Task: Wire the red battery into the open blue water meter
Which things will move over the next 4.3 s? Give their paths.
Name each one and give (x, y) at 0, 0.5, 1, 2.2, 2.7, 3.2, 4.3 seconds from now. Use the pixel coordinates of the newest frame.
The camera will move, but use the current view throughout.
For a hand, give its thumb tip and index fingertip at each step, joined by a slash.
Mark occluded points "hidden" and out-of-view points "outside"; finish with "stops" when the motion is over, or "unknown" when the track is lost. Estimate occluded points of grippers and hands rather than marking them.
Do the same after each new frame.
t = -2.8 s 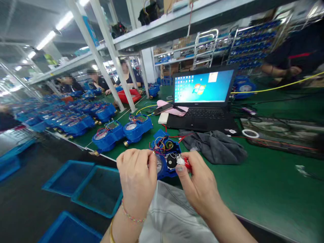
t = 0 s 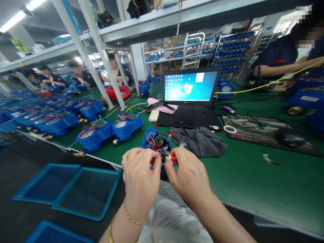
red lighter with white and metal top: (172, 157) (191, 154) (185, 150) (182, 170) (226, 173) (239, 164) (160, 150)
red and black meter wires: (160, 154) (161, 151) (163, 152) (167, 155) (161, 154) (162, 154) (148, 150)
left hand: (157, 155)/(158, 159) (155, 155)/(157, 161) (156, 156)/(159, 161) (160, 146)/(164, 151) (156, 147)/(162, 148) (156, 155)/(162, 151) (141, 148)/(147, 149)
right hand: (169, 156)/(171, 159) (177, 151)/(180, 152) (176, 147)/(170, 143) (181, 158)/(176, 157) (212, 158)/(211, 156) (213, 157)/(213, 155) (155, 149)/(149, 152)

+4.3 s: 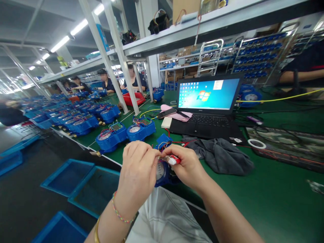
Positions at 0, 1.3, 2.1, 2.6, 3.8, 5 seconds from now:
red lighter with white and metal top: (174, 160) (185, 156) (208, 186) (253, 178) (189, 175) (204, 152)
red and black meter wires: (162, 158) (165, 157) (166, 159) (161, 156) (162, 161) (182, 145)
left hand: (155, 156)/(160, 157) (161, 156)/(162, 161) (165, 162)/(169, 164) (155, 158)/(158, 158) (151, 163)/(158, 166) (154, 164)/(149, 157)
right hand: (169, 158)/(163, 160) (169, 156)/(168, 158) (198, 165)/(194, 164) (214, 162)/(212, 158) (178, 167)/(171, 167) (187, 147)/(188, 152)

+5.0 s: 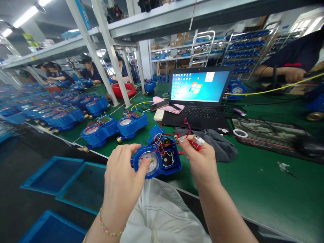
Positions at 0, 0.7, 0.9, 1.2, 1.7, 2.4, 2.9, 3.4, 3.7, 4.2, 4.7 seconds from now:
red lighter with white and metal top: (196, 142) (209, 141) (218, 144) (235, 153) (289, 163) (184, 148) (175, 151) (175, 156) (244, 148) (292, 159) outside
red and black meter wires: (175, 137) (181, 140) (183, 143) (189, 146) (173, 170) (166, 172) (151, 161) (154, 163) (157, 168) (153, 176) (153, 182)
left hand: (146, 158)/(141, 150) (157, 141)/(154, 142) (158, 140)/(155, 140) (156, 140)/(154, 136) (153, 143)/(150, 140) (150, 148)/(150, 141) (169, 152)/(167, 143) (163, 154)/(163, 148) (168, 155)/(168, 152) (164, 156)/(165, 156) (168, 163)/(170, 166)
right hand: (179, 139)/(180, 144) (192, 136)/(193, 140) (199, 138)/(198, 142) (211, 142)/(212, 145) (250, 146)/(245, 155) (174, 146)/(174, 151) (171, 150)/(172, 149) (170, 153)/(171, 151) (231, 143)/(225, 142) (279, 158)/(287, 163) (306, 169)/(307, 170)

